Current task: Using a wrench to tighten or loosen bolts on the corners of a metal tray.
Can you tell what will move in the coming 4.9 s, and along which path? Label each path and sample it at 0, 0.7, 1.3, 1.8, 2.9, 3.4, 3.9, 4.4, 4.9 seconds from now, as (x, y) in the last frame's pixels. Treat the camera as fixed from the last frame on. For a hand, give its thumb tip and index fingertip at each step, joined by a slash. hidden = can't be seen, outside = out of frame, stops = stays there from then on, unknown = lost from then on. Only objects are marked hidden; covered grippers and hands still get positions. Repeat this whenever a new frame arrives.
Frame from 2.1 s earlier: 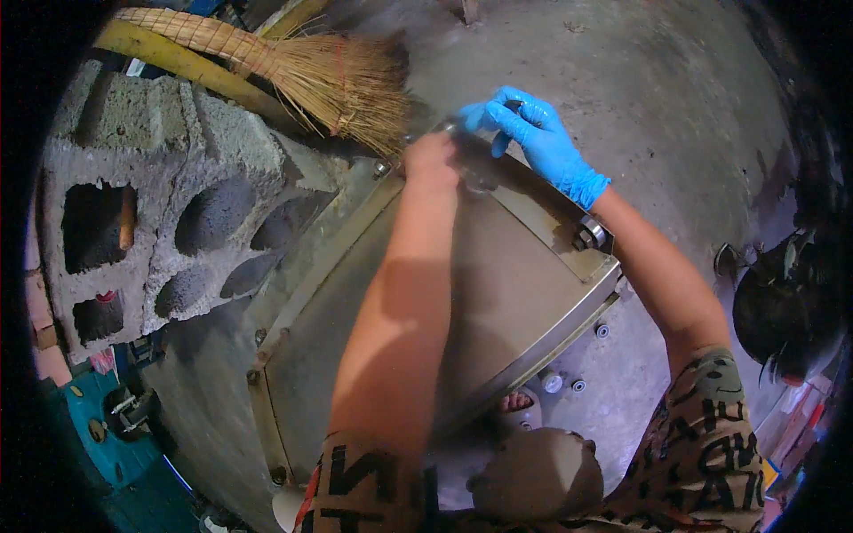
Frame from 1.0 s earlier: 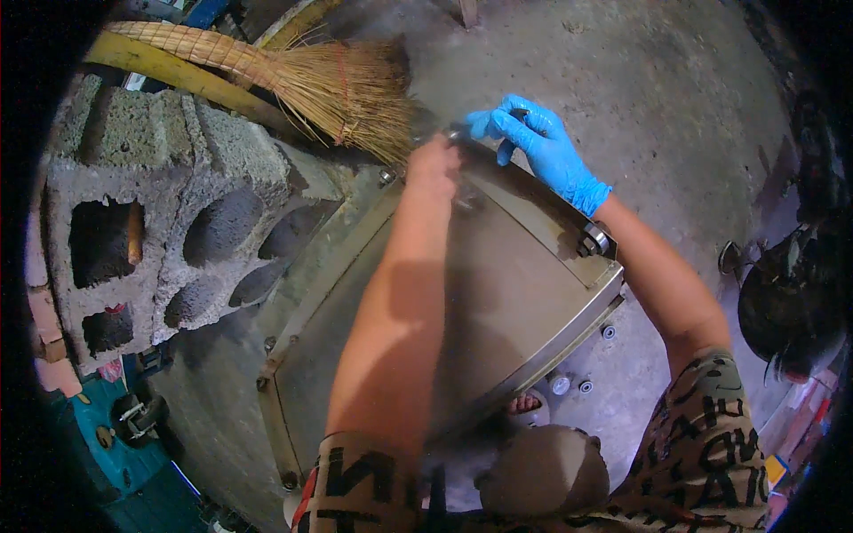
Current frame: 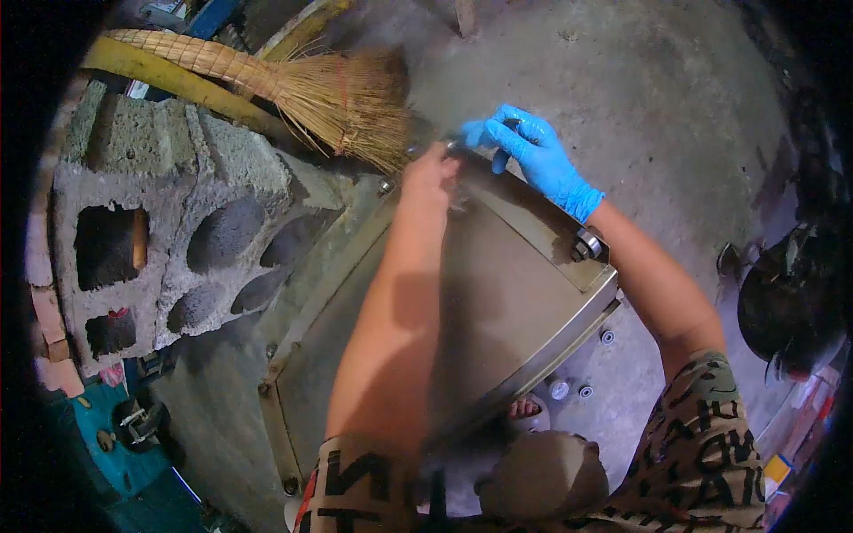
metal socket wrench: (457, 203) (453, 209) (450, 212) (441, 211) (445, 206) (448, 201) (451, 196) (453, 190) (446, 188)

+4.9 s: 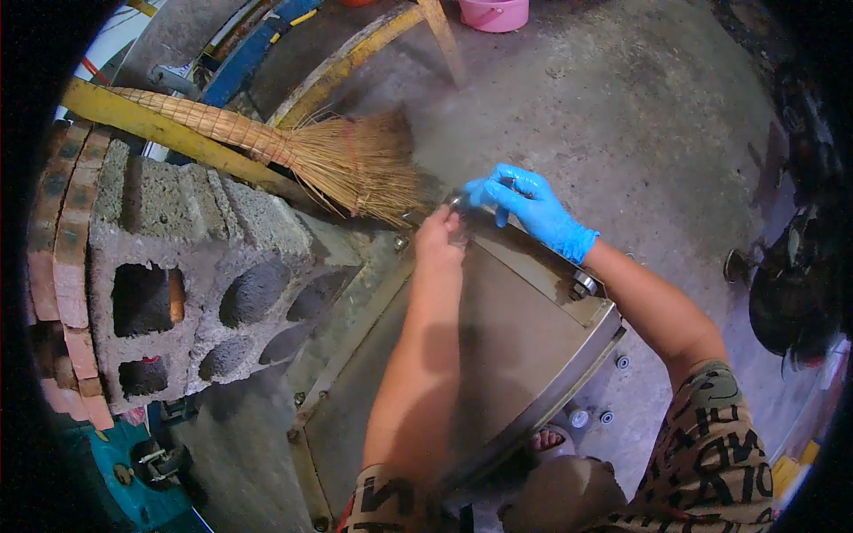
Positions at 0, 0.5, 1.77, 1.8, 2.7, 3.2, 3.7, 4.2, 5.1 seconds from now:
metal socket wrench: (460, 237) (459, 236) (578, 263) (618, 268) (674, 408) (655, 377) (643, 360) stops
silver open-end wrench: hidden hidden (644, 261) (653, 275) (689, 411) (638, 344) (649, 363) stops
bolt with steel bearing: (457, 201) (457, 201) (457, 201) (457, 201) (457, 201) (457, 201) (448, 217) (438, 233) hidden
left hand: (444, 204)/(451, 208) (442, 204)/(448, 207) (544, 322)/(537, 302) (568, 334)/(557, 313) (595, 439)/(600, 428) (449, 265)/(451, 254) (465, 211)/(448, 198) (446, 233)/(425, 225) (541, 370)/(538, 341)
right hand: (491, 187)/(481, 194) (489, 188)/(480, 196) (622, 221)/(618, 197) (635, 240)/(627, 208) (698, 379)/(708, 361) (633, 351)/(643, 339) (673, 323)/(678, 310) (640, 243)/(641, 233) (639, 373)/(644, 369)

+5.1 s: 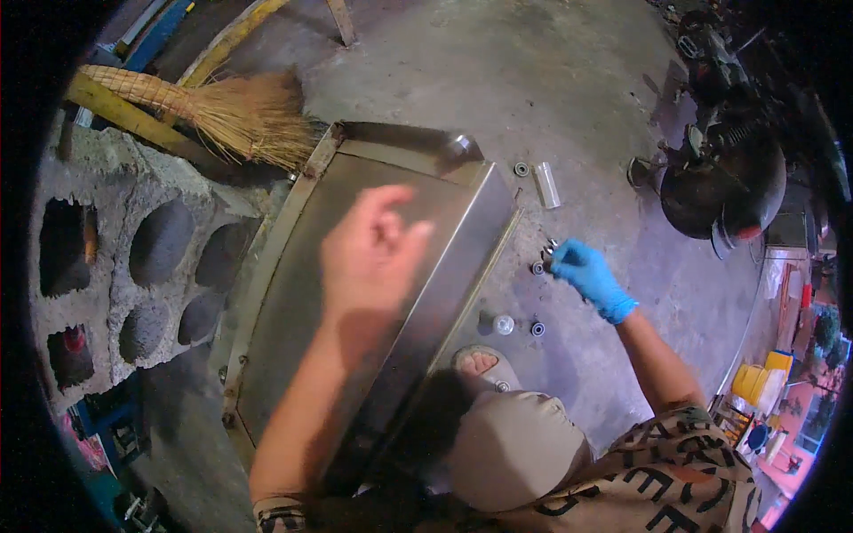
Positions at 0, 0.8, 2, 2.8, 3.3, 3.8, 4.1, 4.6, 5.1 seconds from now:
clear plastic tube of bearings: (500, 324) (500, 324) hidden (270, 403) (288, 334) (254, 352) (233, 397) (251, 383) (267, 372)
left hand: (433, 233)/(421, 200) (296, 259)/(292, 251) (228, 348)/(218, 336) (334, 402)/(296, 358) (305, 310)/(280, 304) (293, 344)/(287, 339) (292, 361)/(270, 337) (305, 368)/(265, 326) (313, 357)/(289, 346)
right hand: (556, 268)/(560, 264) (537, 306)/(537, 294) (504, 320)/(498, 310) (269, 460)/(243, 421) unknown

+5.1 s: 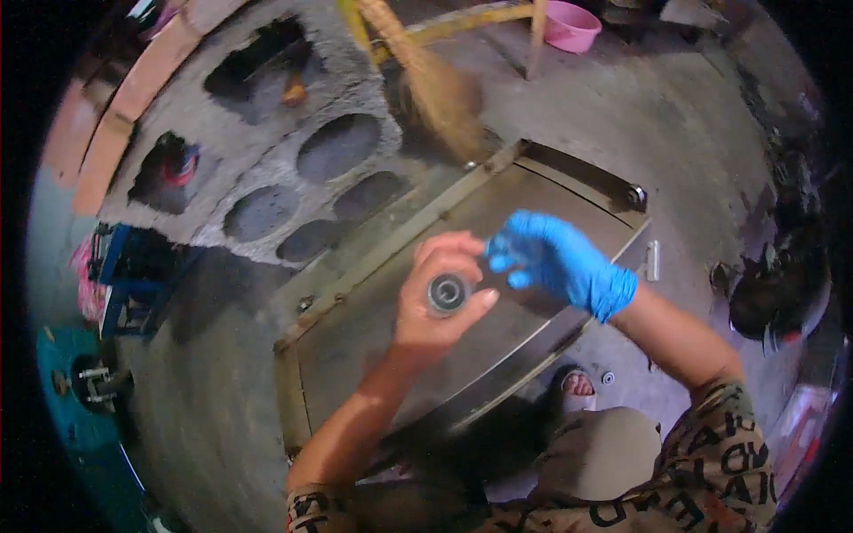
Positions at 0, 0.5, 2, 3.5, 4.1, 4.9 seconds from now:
clear plastic tube of bearings: (448, 293) (441, 277) (444, 282) (465, 323) (619, 308) (683, 298)
left hand: (492, 299)/(478, 279) (421, 294)/(416, 264) (401, 294)/(413, 264) (476, 332)/(448, 310) (449, 335)/(442, 319) (487, 204)/(488, 197)
right hand: (516, 223)/(497, 231) (464, 260)/(453, 246) (471, 274)/(472, 235) (489, 287)/(453, 265) (448, 336)/(438, 283) (680, 303)/(690, 293)

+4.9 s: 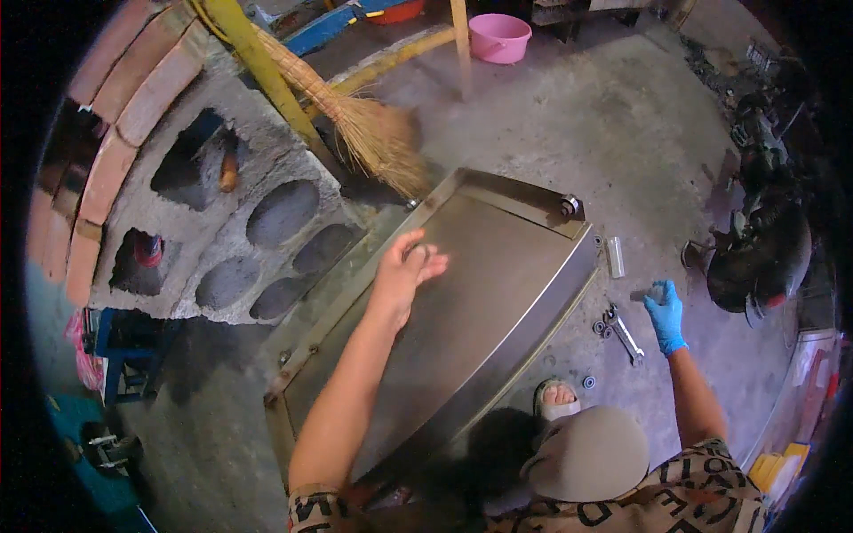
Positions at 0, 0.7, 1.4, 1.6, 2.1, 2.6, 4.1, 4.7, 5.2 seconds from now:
bolt with steel bearing: hidden (444, 190) (443, 192) (442, 189) (440, 192) (434, 191) (272, 381) (287, 378) (283, 383)
left hand: (422, 248)/(424, 240) (448, 194)/(441, 185) (439, 194)/(434, 191) (442, 194)/(435, 188) (449, 194)/(438, 189) (447, 192)/(436, 185) (271, 379)/(269, 373) (282, 393)/(278, 387) (280, 393)/(277, 390)
right hand: (647, 298)/(657, 286) (646, 326)/(656, 301) (666, 327)/(665, 316) (665, 327)/(664, 317) (669, 319)/(668, 310) (608, 202)/(601, 191) (270, 381)/(278, 380) (295, 374)/(303, 366) (286, 380)/(292, 372)

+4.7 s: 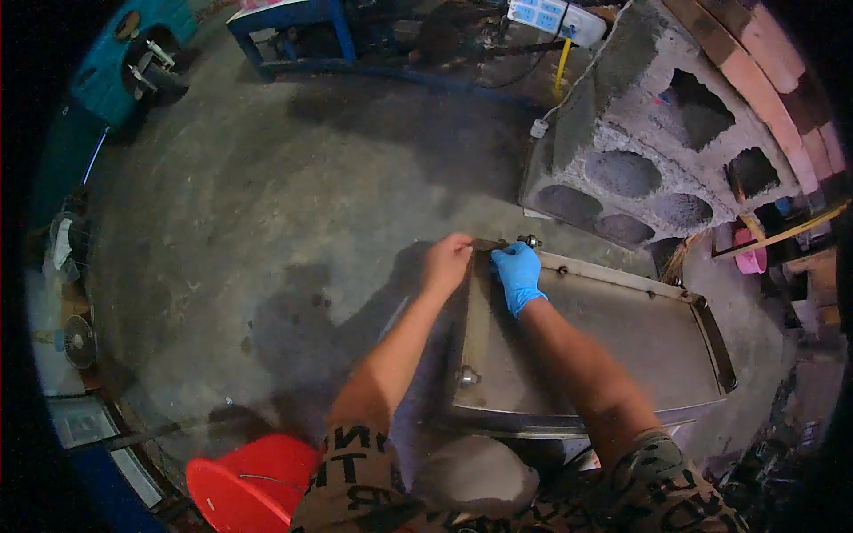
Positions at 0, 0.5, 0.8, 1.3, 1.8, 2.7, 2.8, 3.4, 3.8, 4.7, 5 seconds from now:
small dark nut: (562, 270) (562, 270) (562, 270) (562, 270) (562, 270) (569, 267) (569, 266) (498, 249) (494, 248) hidden hidden
right hand: (495, 252)/(502, 255) (487, 247)/(498, 249) (497, 248)/(498, 250) (492, 255)/(498, 247) (487, 255)/(490, 245) (563, 268)/(575, 273) (559, 267)/(571, 269) (499, 252)/(505, 250) (495, 247)/(498, 245) (477, 252)/(478, 258) (478, 246)/(484, 251)

